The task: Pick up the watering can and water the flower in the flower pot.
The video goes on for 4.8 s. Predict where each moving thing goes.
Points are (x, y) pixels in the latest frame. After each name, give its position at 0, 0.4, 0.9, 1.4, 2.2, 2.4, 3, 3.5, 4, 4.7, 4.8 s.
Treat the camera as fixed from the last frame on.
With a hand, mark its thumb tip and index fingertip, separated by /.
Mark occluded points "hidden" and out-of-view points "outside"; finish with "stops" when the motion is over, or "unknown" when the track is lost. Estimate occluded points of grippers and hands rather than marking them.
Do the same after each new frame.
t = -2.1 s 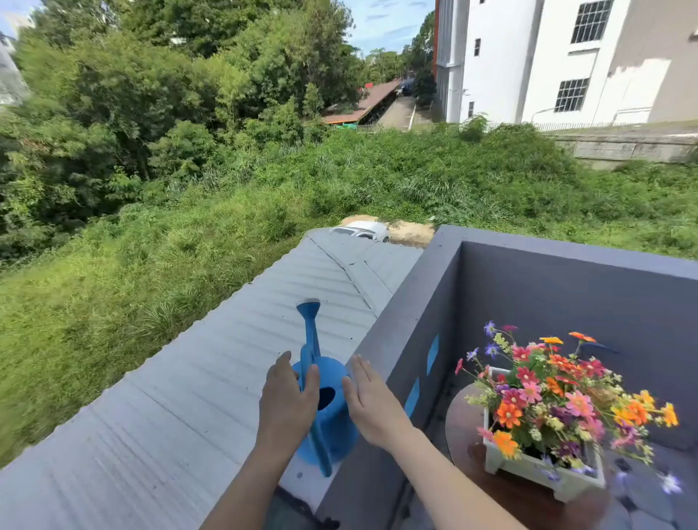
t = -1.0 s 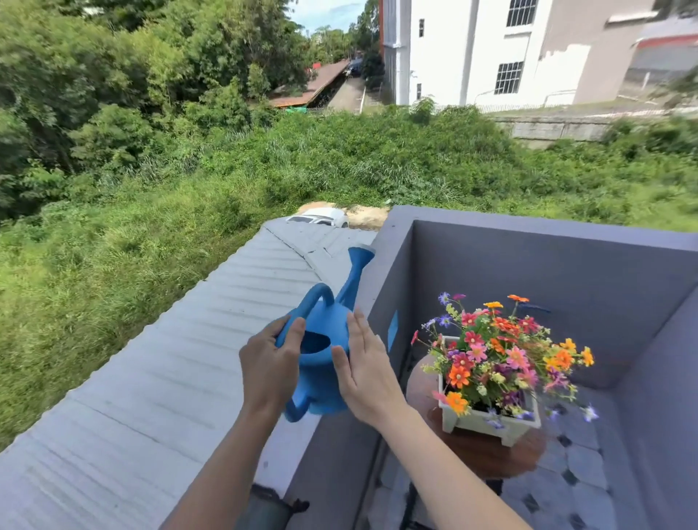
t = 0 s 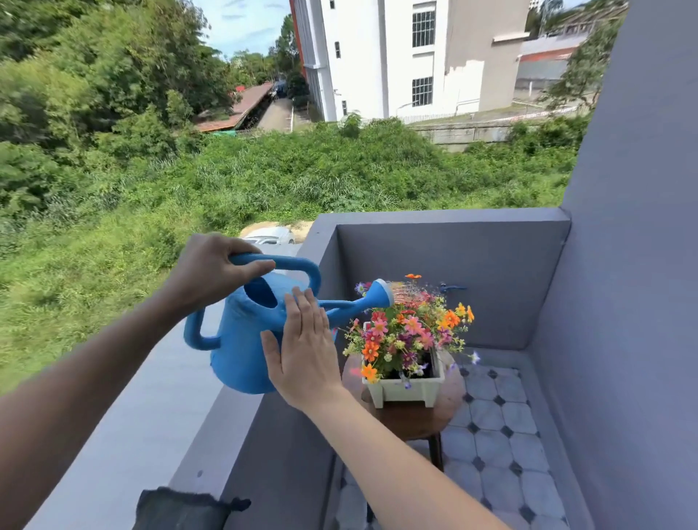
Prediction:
blue watering can: (260, 330) (220, 339) (225, 343) (210, 359) (228, 342) (227, 356) (236, 337) (219, 323) (195, 333) (190, 328) (198, 326)
left hand: (270, 263)/(262, 259) (252, 274)/(241, 267) (267, 274)/(260, 266) (274, 291)/(263, 284) (292, 266)/(277, 262) (299, 276)/(285, 273) (306, 255)/(290, 250) (290, 233)/(275, 230) (281, 245)/(259, 244) (288, 242)/(265, 240) (296, 240)/(272, 239)
right hand: (266, 327)/(286, 292) (236, 342)/(256, 301) (244, 342)/(262, 304) (236, 354)/(257, 316) (250, 332)/(272, 291) (254, 347)/(274, 299) (266, 315)/(288, 277) (247, 299)/(270, 257) (217, 311)/(242, 264) (214, 319)/(237, 266) (223, 312)/(247, 262)

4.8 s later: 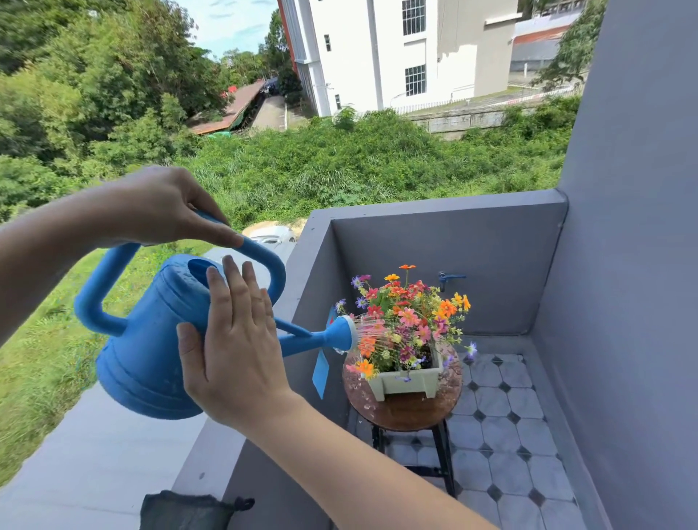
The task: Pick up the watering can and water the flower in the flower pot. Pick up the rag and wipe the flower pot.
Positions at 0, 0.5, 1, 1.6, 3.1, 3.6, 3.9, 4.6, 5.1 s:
blue watering can: (161, 337) (162, 317) (185, 308) (185, 325) (197, 371) (204, 390) (210, 386) (214, 393) (214, 393)
dark gray rag: (185, 514) (185, 514) (185, 514) (185, 514) (185, 514) (185, 514) (185, 514) (185, 514) outside
left hand: (263, 237)/(241, 237) (259, 216)/(234, 218) (259, 205)/(238, 210) (266, 226)/(250, 226) (155, 306)/(152, 308) (148, 352)/(160, 359) (172, 369)/(174, 372) (115, 476)/(132, 467) outside
right hand: (190, 319)/(217, 264) (193, 298)/(222, 247) (211, 285)/(237, 237) (217, 298)/(244, 248) (186, 337)/(215, 291) (197, 358)/(211, 332) (218, 367)/(226, 345) (230, 430)/(251, 402) outside/(206, 528)

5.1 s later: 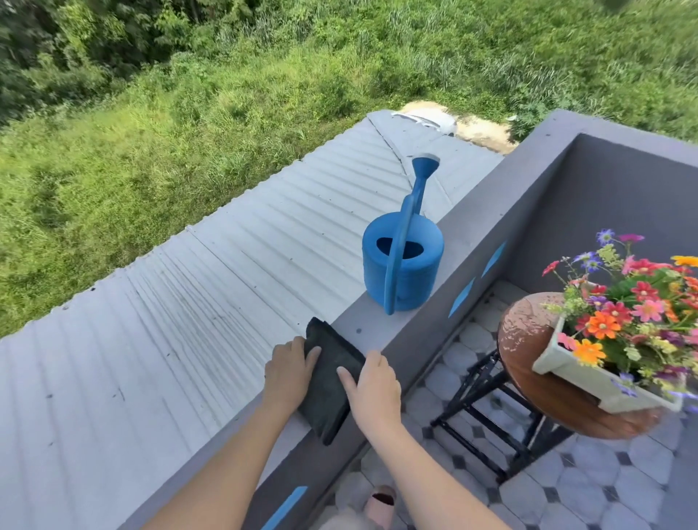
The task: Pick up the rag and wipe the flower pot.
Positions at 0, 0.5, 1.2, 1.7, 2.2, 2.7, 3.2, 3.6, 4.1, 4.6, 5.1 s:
dark gray rag: (329, 377) (423, 379) (527, 360) (569, 360) (604, 321) (621, 303) (631, 326) (606, 349) (623, 317) (591, 338) (595, 309)
white flower pot with colorful flowers: (616, 350) (616, 350) (616, 350) (616, 333) (640, 307) (646, 305) (649, 308) (648, 304) stops
left hand: (315, 345)/(304, 352) (421, 348)/(418, 362) (486, 317)/(476, 315) (553, 327)/(552, 311) (570, 297)/(571, 280) (603, 323)/(608, 306) (591, 341)/(614, 323) (592, 358)/(611, 361) (586, 323)/(617, 320) (573, 344)/(597, 345) (570, 274)/(567, 285)
right hand: (343, 361)/(365, 361) (449, 348)/(449, 352) (604, 387)/(640, 403) (630, 363)/(659, 364) (692, 329)/(668, 334) outside/(671, 328) outside/(660, 329) outside/(661, 326) outside/(658, 324) outside/(651, 322) outside/(658, 324)

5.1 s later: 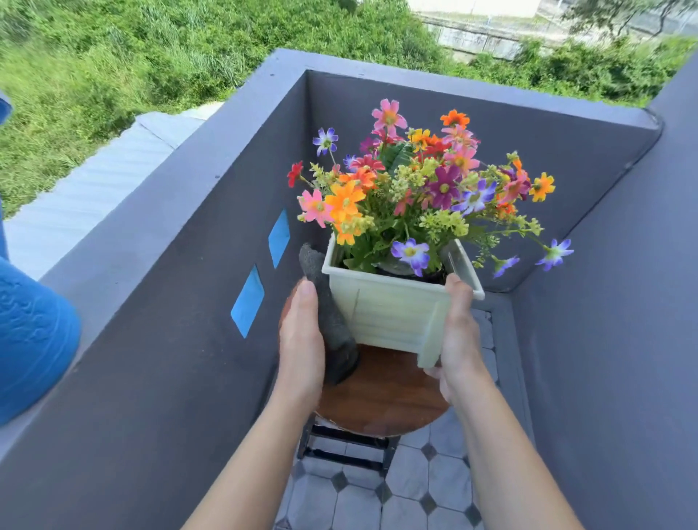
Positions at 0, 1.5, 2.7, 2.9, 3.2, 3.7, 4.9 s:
dark gray rag: (332, 322) (346, 276) (356, 296) (362, 294) (355, 291) (364, 299) (410, 307)
white flower pot with colorful flowers: (401, 268) (426, 275) (427, 275) (429, 278) (423, 282) (424, 284) (453, 266)
left hand: (307, 270)/(326, 278) (357, 278)/(334, 247) (343, 257)/(349, 250) (363, 232)/(372, 268) (357, 238)/(344, 271) (346, 250)/(348, 281) (401, 281)/(405, 250)
right hand: (448, 270)/(427, 286) (470, 287)/(510, 270) (474, 291)/(490, 281) (473, 297)/(485, 295) (463, 294)/(455, 294) (467, 323)/(459, 312) (496, 263)/(519, 276)

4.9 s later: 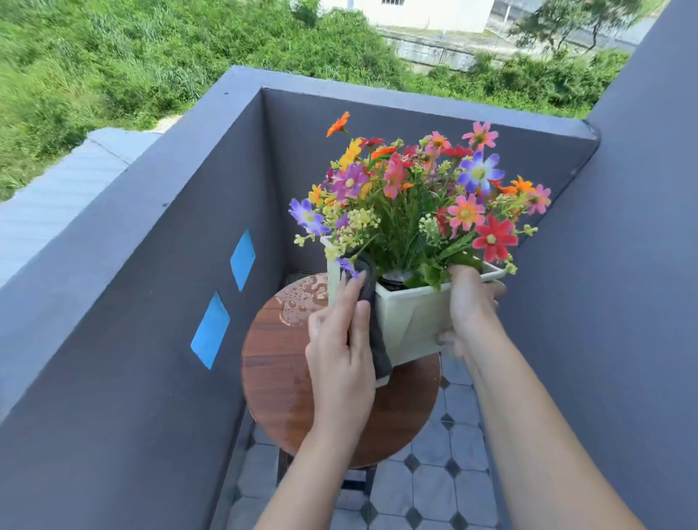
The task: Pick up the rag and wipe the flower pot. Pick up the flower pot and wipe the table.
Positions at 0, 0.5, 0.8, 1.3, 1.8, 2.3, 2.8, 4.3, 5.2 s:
dark gray rag: (371, 322) (345, 303) (369, 259) (384, 339) (386, 389) (348, 381) (374, 379) (293, 410) (433, 480)
white flower pot with colorful flowers: (414, 275) (423, 280) (434, 265) (493, 230) (523, 231) (508, 245) (504, 256) (483, 238) (511, 236)
left hand: (360, 297)/(362, 266) (348, 290)/(326, 264) (373, 271)/(356, 222) (364, 268)/(357, 270) (417, 354)/(401, 353) (392, 428)/(365, 425) (402, 398)/(405, 384) (334, 409)/(309, 394) (417, 426)/(437, 443)
right hand: (454, 271)/(476, 282) (465, 279)/(463, 287) (487, 267)/(469, 273) (570, 242)/(524, 239) (592, 253)/(569, 249) (574, 265)/(552, 265) (561, 272)/(549, 277) (526, 253)/(535, 266) (550, 242)/(560, 256)

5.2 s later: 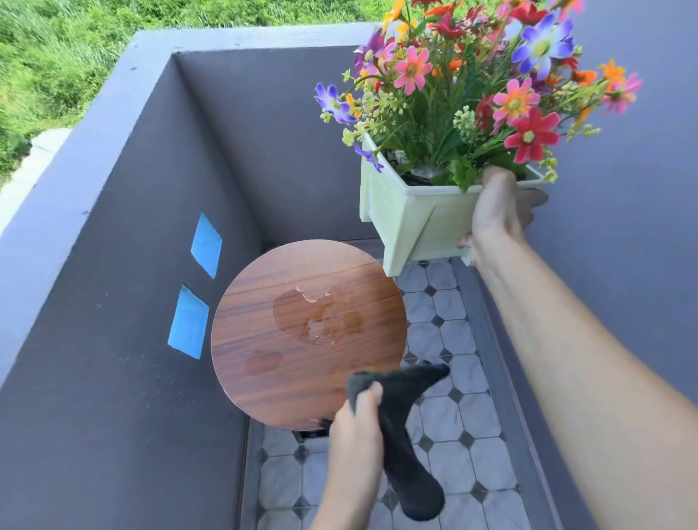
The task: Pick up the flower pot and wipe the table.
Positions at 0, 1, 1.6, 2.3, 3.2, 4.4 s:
dark gray rag: (398, 426) (374, 335) (256, 298) (336, 391) (363, 271) (252, 292)
white flower pot with colorful flowers: (447, 175) (439, 167) (437, 164) (441, 164) (471, 158) (429, 168)
left hand: (379, 381)/(400, 393) (414, 361)/(411, 336) (283, 287)/(263, 264) (371, 401)/(358, 373) (388, 257)/(371, 233) (256, 283)/(228, 268)
right hand: (483, 175)/(501, 186) (473, 166)/(495, 180) (467, 166)/(492, 179) (481, 168)/(508, 177) (508, 158)/(532, 171) (460, 168)/(489, 175)

